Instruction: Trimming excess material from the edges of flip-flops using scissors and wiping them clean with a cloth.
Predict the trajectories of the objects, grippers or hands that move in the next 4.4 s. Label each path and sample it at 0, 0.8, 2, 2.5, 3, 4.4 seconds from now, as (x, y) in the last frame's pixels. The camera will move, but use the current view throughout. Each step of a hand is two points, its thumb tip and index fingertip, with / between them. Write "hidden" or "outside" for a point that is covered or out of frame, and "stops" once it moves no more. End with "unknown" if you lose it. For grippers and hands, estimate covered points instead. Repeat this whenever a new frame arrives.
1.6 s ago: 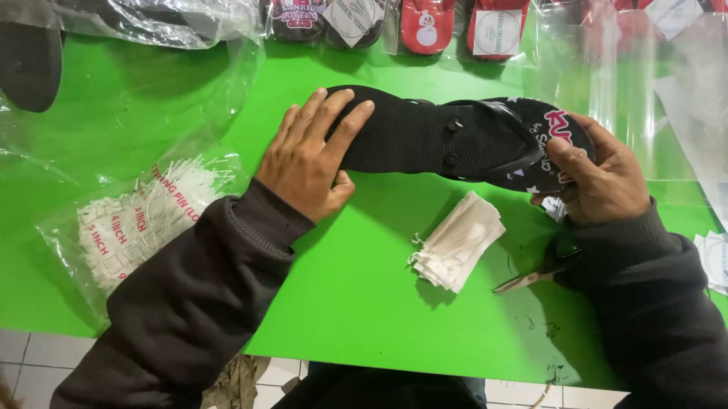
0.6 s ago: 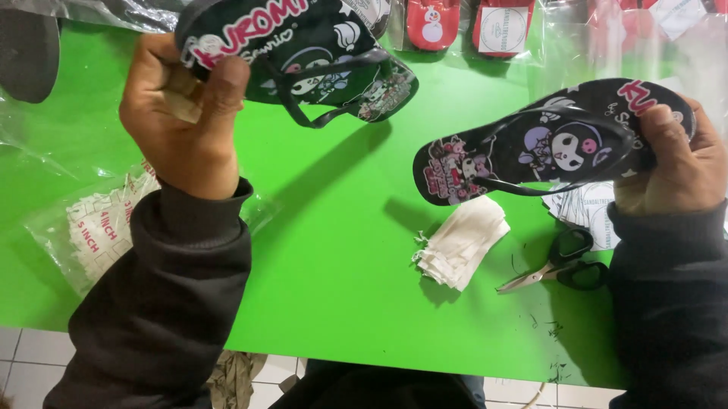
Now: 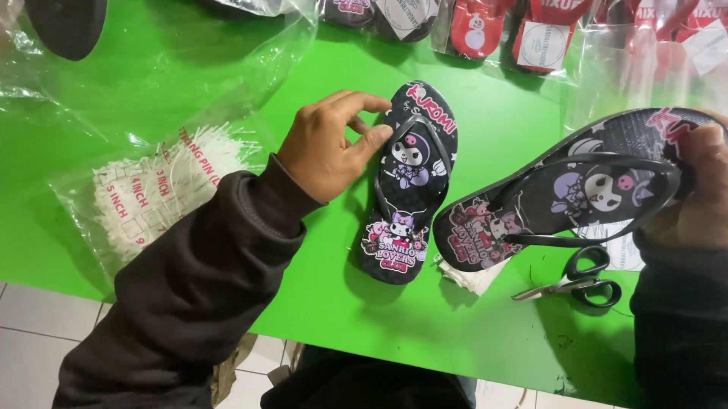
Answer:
black Kuromi flip-flop: (408, 182) (413, 192) (480, 172) (480, 172) (480, 172) (472, 165)
black Kuromi flip-flop: (580, 191) (379, 99) (387, 154) (389, 147) stops
black-handled scissors: (569, 284) (569, 284) (569, 284) (571, 288) (576, 269) (544, 213)
left hand: (388, 129)/(386, 108) (370, 95)/(345, 53) (383, 157)/(371, 105) unknown
right hand: (701, 124)/(661, 124) (449, 160)/(440, 118) (605, 289)/(583, 262) (586, 310)/(574, 273) (579, 305)/(580, 254) (538, 252)/(555, 203)

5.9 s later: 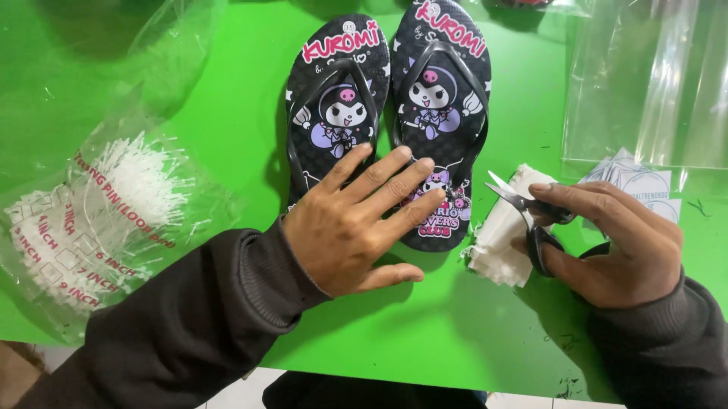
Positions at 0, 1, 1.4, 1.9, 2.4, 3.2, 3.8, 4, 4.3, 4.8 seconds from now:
black Kuromi flip-flop: (437, 125) (433, 154) (416, 292) (407, 305) (407, 310) (406, 315) (401, 320) (401, 321) (396, 322) (393, 315)
black-handled scissors: (526, 212) (546, 192) (516, 239) (499, 276) (492, 276) (487, 279) stops
left hand: (423, 281)/(440, 193) (461, 103)/(451, 14) (432, 289)/(425, 162) (415, 290)/(417, 189) (413, 288)/(414, 195) (412, 291)/(419, 199) (413, 300)/(429, 206) (415, 300)/(429, 206) (408, 299)/(436, 206) (410, 298)/(440, 201)
right hand: (524, 229)/(540, 191) (534, 214)/(556, 172) (521, 267)/(530, 215) (520, 314)/(511, 250) (516, 302)/(506, 257) (515, 307)/(504, 268) (519, 308)/(498, 272) (524, 312)/(505, 274) (522, 312)/(502, 272) (518, 301)/(502, 267)

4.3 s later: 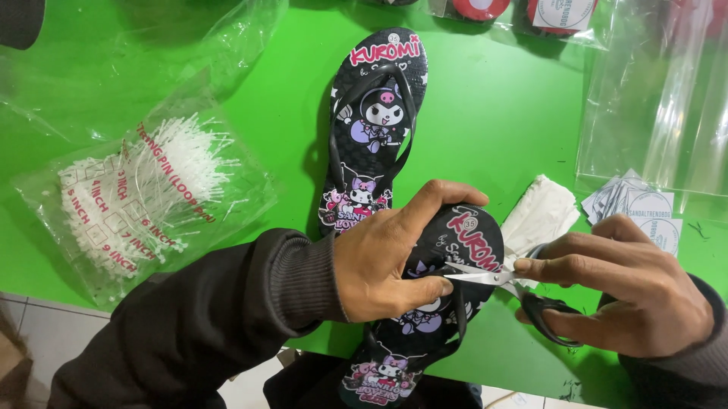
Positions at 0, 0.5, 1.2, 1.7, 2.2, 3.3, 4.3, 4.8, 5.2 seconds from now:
black Kuromi flip-flop: (429, 307) (425, 301) (438, 221) (437, 183) (427, 200) (452, 166) (425, 218) (408, 242) (400, 295)
black-handled scissors: (510, 281) (511, 278) (550, 272) (566, 255) (542, 250) (611, 216) (554, 249) (508, 283) (510, 265)
left hand: (445, 285)/(478, 202) (445, 284)/(480, 197) (399, 220)/(376, 130) (389, 179)/(323, 84) (372, 180)/(400, 176) (375, 159)/(414, 163) (391, 155)/(382, 91) (392, 148)/(387, 137) (424, 226)/(426, 205)
right hand: (539, 312)/(523, 272) (536, 301)/(524, 267) (509, 304)/(525, 244) (526, 253)/(579, 227) (518, 269)/(557, 226) (558, 259)/(575, 206) (523, 296)/(521, 241) (488, 325)/(476, 278) (503, 290)/(515, 241)

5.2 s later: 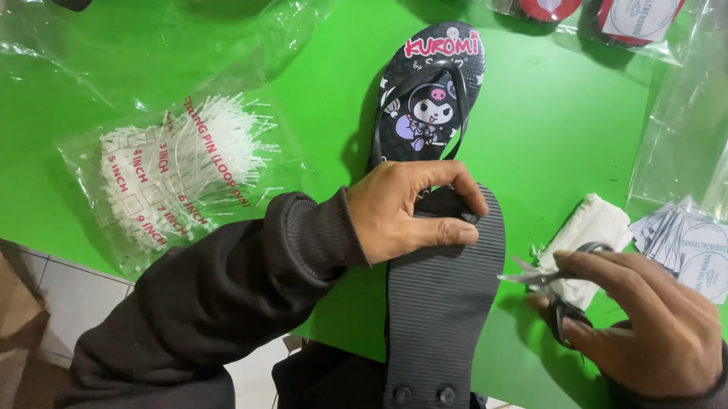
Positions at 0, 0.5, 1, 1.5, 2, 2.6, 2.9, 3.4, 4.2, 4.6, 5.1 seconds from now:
black-handled scissors: (552, 282) (541, 259) (537, 256) (534, 256) (533, 252) (530, 235) (530, 238) (530, 245) stops
left hand: (475, 233)/(477, 210) (457, 212)/(465, 210) (470, 206)/(465, 214) (460, 195)/(458, 198) (462, 199)/(460, 198) (465, 207)/(466, 199) (465, 209)/(466, 198) (467, 206)/(467, 202) (469, 229)/(464, 207) (471, 239)/(459, 221) (470, 242)/(457, 222)
right hand: (540, 306)/(561, 257) (553, 275)/(557, 239) (553, 271)/(554, 236) (544, 273)/(547, 237) (546, 268)/(548, 234) (550, 243)/(544, 216) (549, 256)/(544, 223) (547, 261)/(540, 236) (546, 273)/(541, 234) stops

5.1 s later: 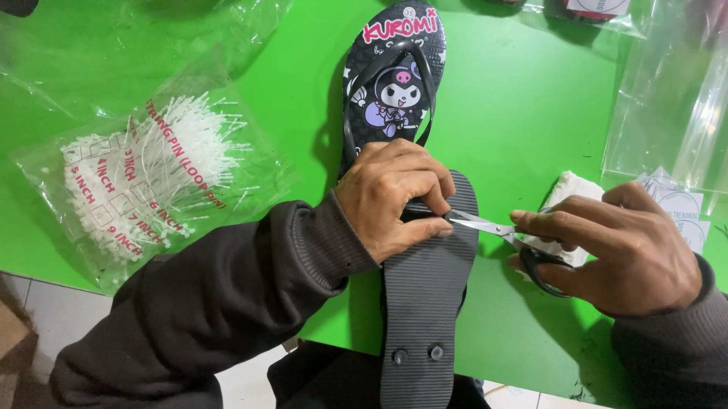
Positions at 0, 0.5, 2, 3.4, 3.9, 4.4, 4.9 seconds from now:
right hand: (530, 260)/(519, 221) (529, 257)/(524, 229) (524, 268)/(521, 227) (513, 280)/(518, 230) (518, 269)/(523, 234) (516, 265)/(524, 234) (513, 265)/(524, 234)

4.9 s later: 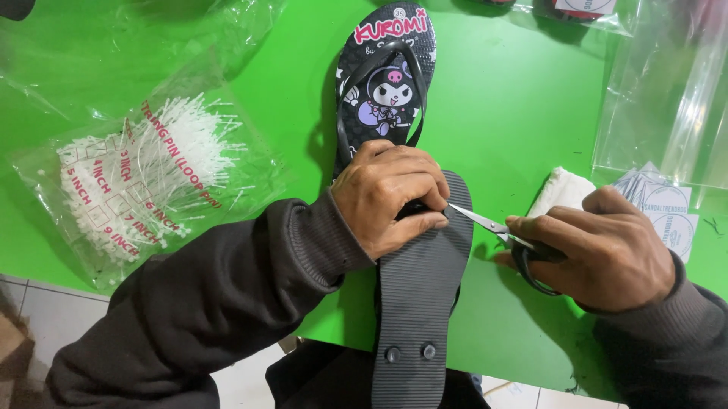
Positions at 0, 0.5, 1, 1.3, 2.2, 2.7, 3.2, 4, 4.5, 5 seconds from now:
black Kuromi flip-flop: (417, 291) (440, 271) (457, 174) (436, 192) (436, 175) (436, 180) (437, 183) stops
black-handled scissors: (507, 235) (550, 212) (557, 237) (544, 249) (579, 231) (572, 240) (560, 258) (560, 256) (558, 253) (553, 252)
left hand: (446, 222)/(433, 209) (462, 200)/(451, 183) (413, 149)/(372, 127) (427, 188)/(401, 139) (407, 162)/(372, 125) (404, 182)/(379, 139) (394, 180)/(375, 150) (394, 185)/(373, 152) (395, 185)/(374, 153) (402, 182)/(376, 153)
right hand: (505, 260)/(516, 229) (533, 243)/(558, 200) (540, 264)/(563, 219) (541, 263)/(563, 232) (585, 237)/(602, 219) (586, 268)/(593, 230) (574, 271)/(580, 242) (570, 273)/(585, 241) (564, 270)/(576, 237) (567, 269)/(570, 241)

